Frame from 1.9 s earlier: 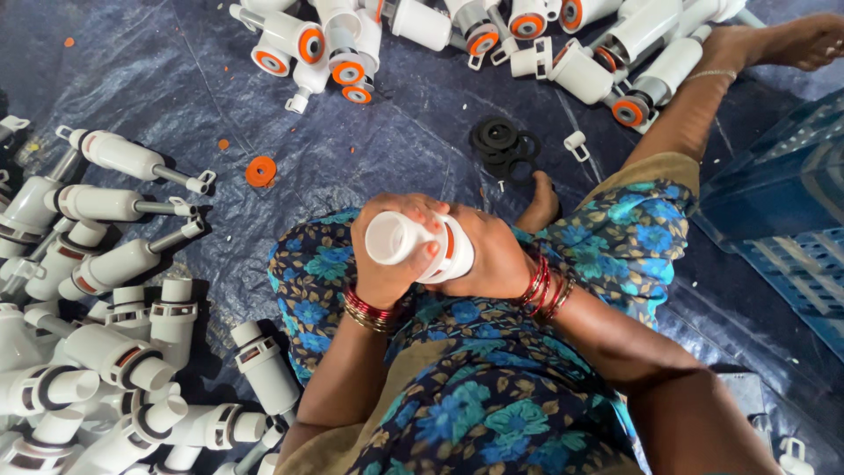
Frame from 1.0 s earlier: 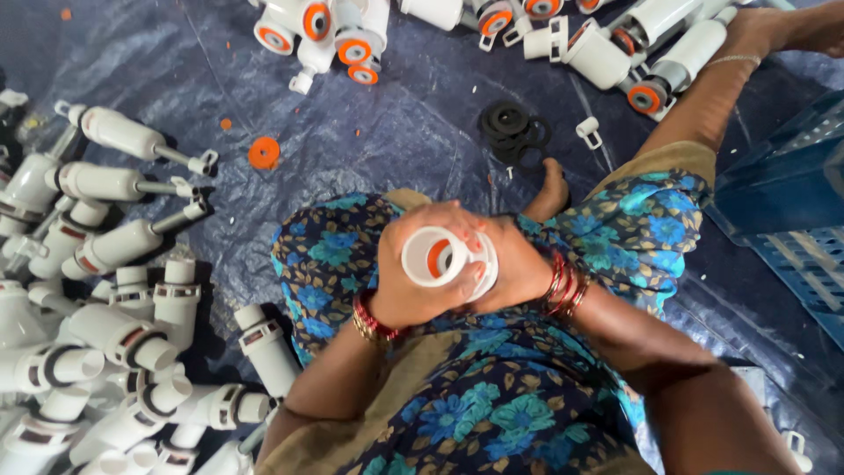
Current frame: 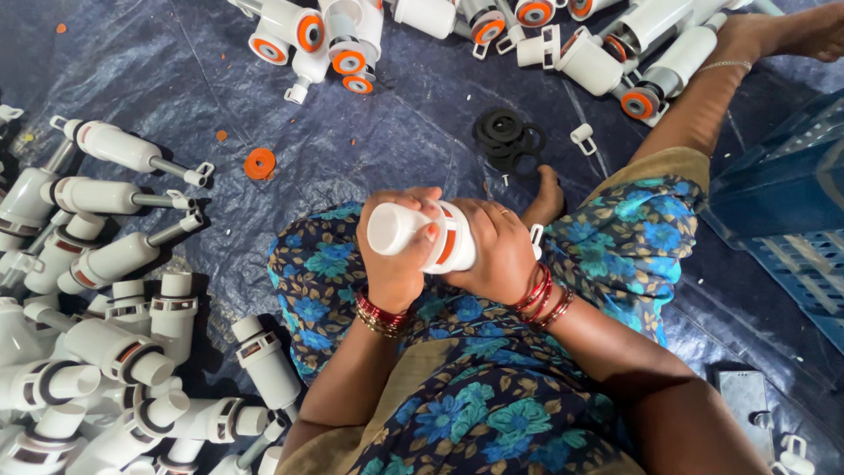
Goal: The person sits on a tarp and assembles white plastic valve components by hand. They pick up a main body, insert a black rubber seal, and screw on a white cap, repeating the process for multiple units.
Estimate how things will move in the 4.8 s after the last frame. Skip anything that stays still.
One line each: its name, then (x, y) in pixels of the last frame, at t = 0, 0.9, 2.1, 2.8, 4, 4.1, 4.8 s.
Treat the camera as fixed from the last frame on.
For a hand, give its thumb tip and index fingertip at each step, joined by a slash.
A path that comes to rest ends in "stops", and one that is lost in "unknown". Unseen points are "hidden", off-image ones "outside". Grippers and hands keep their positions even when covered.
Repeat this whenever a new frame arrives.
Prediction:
white valve assembly with slotted cap: (429, 235) (427, 239) (453, 184) (457, 177) (444, 169) (423, 163) hidden
black rubber ring seal: hidden hidden hidden (478, 181) (444, 171) (424, 162) hidden
white and grey valve body with orange end: (343, 26) (343, 26) (343, 26) (343, 26) (343, 26) (343, 26) (330, 8)
left hand: (435, 224)/(413, 204) (424, 238)/(410, 202) (473, 196)/(461, 169) (443, 192)/(458, 153) (451, 190)/(438, 149) (432, 183)/(412, 149) (354, 83)/(331, 32)
right hand: (442, 264)/(454, 201) (446, 283)/(436, 215) (532, 175)/(530, 167) (496, 170)/(489, 155) (454, 190)/(462, 139) (461, 194)/(474, 140) (502, 180)/(514, 154)

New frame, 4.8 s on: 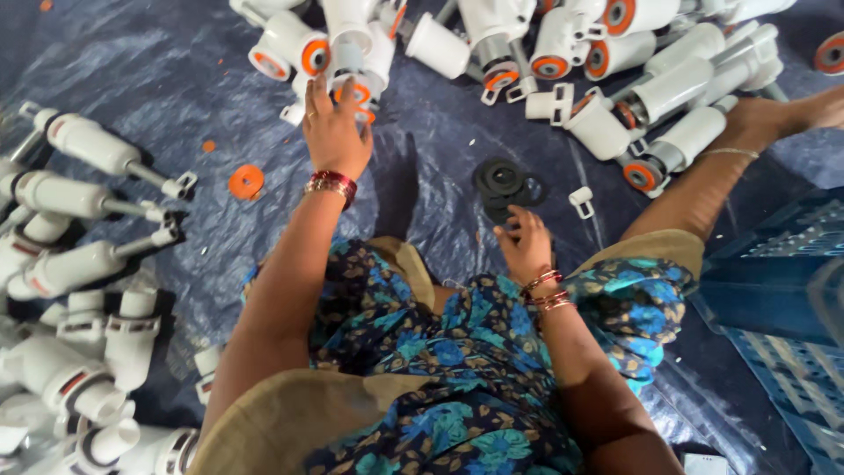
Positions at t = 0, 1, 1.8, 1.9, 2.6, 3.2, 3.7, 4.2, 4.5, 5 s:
white and grey valve body with orange end: (350, 46) (426, 203) (454, 175) (455, 175) (452, 178) (447, 180) (459, 181) (461, 180) (460, 179) (455, 170)
white slotted cap: (549, 104) (549, 104) (534, 114) (527, 126) (511, 210) (465, 246) (474, 240) (472, 242) (469, 243) (464, 225)
left hand: (365, 126)/(350, 79) (401, 217)/(396, 201) (434, 212)/(434, 205) (436, 211)/(437, 204) (437, 214)/(436, 203) (437, 219)/(437, 205) (462, 229)/(461, 215) (466, 238)/(465, 219) (468, 239)/(465, 218) (448, 224)/(447, 210)
right hand: (497, 231)/(511, 208) (495, 229)/(505, 214) (536, 117)/(552, 109) (540, 132)/(539, 137) (533, 221)/(538, 216) (485, 249)/(486, 230) (494, 242)/(489, 224) (492, 239)/(494, 225) (487, 241)/(489, 224) (485, 223)/(478, 213)

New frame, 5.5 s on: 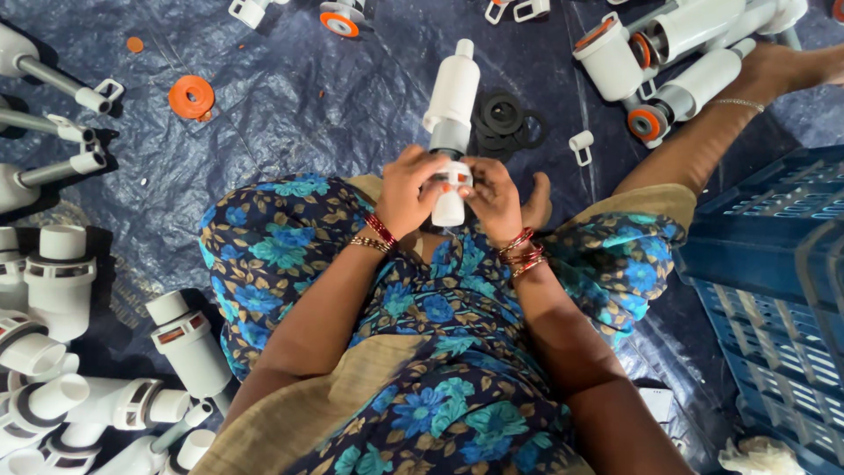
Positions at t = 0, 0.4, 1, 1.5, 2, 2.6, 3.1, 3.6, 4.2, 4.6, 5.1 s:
white and grey valve body with orange end: (452, 106) (445, 105) (448, 107) (448, 120) (442, 122) (447, 108) (446, 103) (447, 102) (445, 106) (444, 106) (441, 112)
white slotted cap: (450, 190) (447, 187) (448, 186) (439, 208) (441, 211) (441, 191) (450, 184) (453, 182) (446, 193) (441, 195) (441, 199)
left hand: (443, 182)/(443, 157) (444, 183)/(439, 154) (441, 177)/(435, 155) (435, 200)/(441, 178) (438, 204)/(442, 181) (442, 187)/(430, 156) (442, 177)/(434, 160) (444, 179)/(438, 153) (444, 191)/(444, 161) (438, 189)/(440, 162) (440, 192)/(442, 167)
right hand: (462, 189)/(468, 163) (462, 186)/(466, 164) (464, 185)/(471, 160) (444, 206)/(451, 181) (448, 209)/(453, 187) (458, 191)/(463, 165) (466, 186)/(469, 162) (468, 185)/(471, 161) (457, 196)/(463, 168) (455, 194)/(457, 172) (453, 195)/(453, 173)

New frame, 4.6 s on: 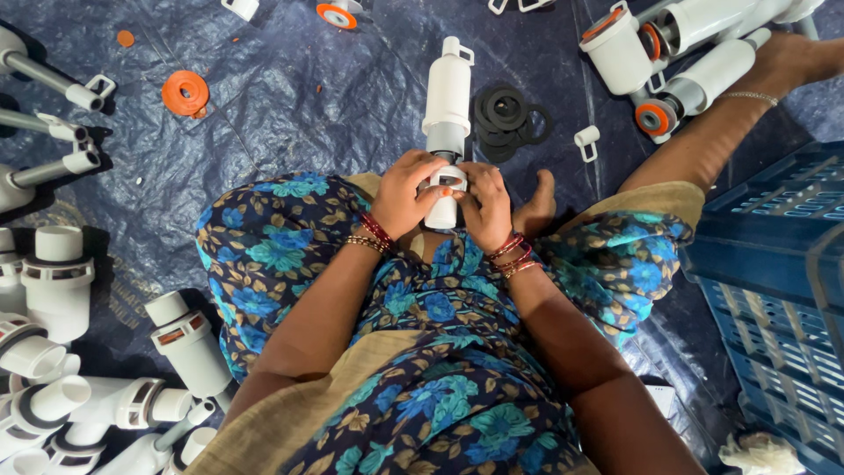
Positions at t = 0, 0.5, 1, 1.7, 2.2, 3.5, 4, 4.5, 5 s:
white slotted cap: (444, 194) (444, 197) (452, 195) (449, 195) (449, 187) (453, 198) (456, 196) (459, 197) (468, 184)
right hand: (458, 192)/(461, 170) (457, 193)/(457, 171) (472, 189)/(472, 167) (468, 187)/(472, 169) (468, 186)/(471, 167) (468, 194)/(470, 168) (468, 193)/(471, 166) (469, 187)/(473, 166) (490, 178)/(487, 161)

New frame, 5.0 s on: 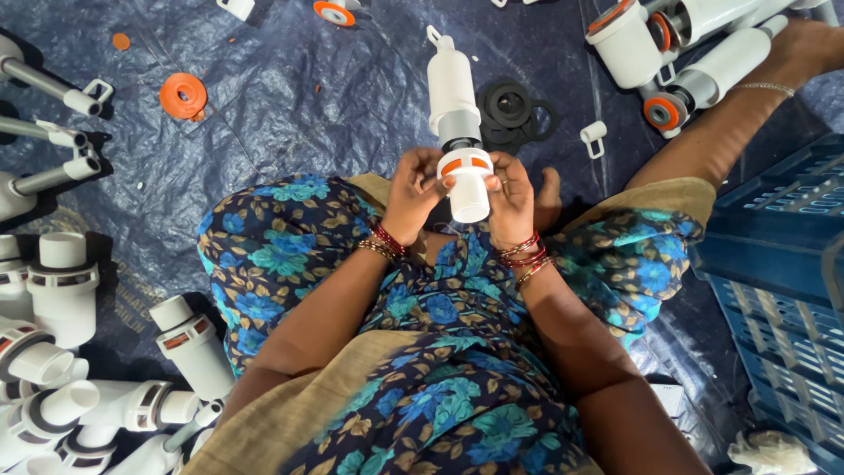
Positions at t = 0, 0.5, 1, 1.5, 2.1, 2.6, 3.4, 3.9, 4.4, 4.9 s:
white and grey valve body with orange end: (454, 100) (449, 102) (453, 102) (450, 107) (447, 106) (450, 106) (447, 111) (441, 116) (440, 110) (444, 109)
white slotted cap: (467, 182) (451, 192) (446, 188) (443, 203) (442, 198) (443, 198) (440, 202) (443, 195) (443, 187) (445, 185)
left hand: (451, 179)/(442, 156) (441, 189)/(445, 161) (442, 184)/(442, 157) (443, 197)/(448, 173) (442, 193)/(446, 165) (445, 189)/(445, 161) (447, 194)/(446, 174) (452, 187)/(447, 157) (447, 174)/(447, 151) (451, 172)/(447, 149)
right hand: (489, 176)/(486, 158) (460, 194)/(468, 164) (457, 194)/(473, 169) (458, 199)/(460, 174) (452, 198)/(460, 170) (458, 192)/(462, 170) (453, 192)/(458, 168) (459, 186)/(462, 163) (453, 178)/(459, 155) (456, 175)/(462, 153)

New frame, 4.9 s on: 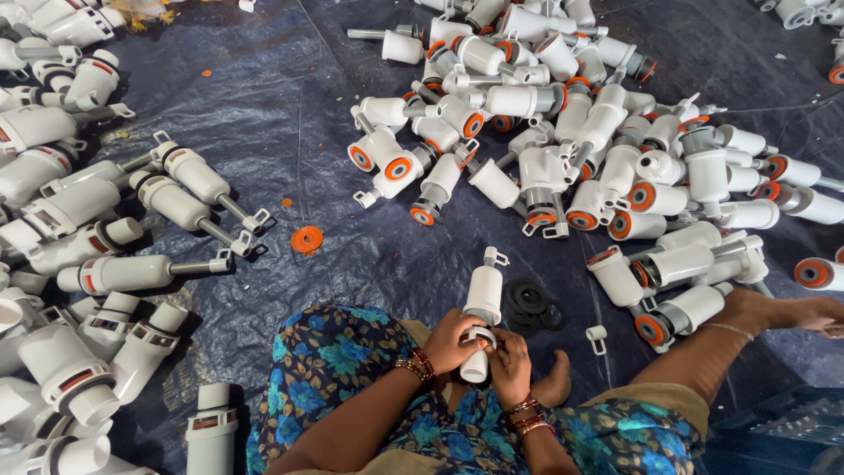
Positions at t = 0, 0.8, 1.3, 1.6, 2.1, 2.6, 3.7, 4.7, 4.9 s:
left hand: (482, 344)/(482, 325) (483, 346)/(480, 327) (480, 346)/(480, 329) (479, 344)/(479, 327) (480, 345)/(478, 324) (475, 343)/(481, 326) (488, 359)/(477, 316) (490, 377)/(482, 309) (486, 377)/(480, 314)

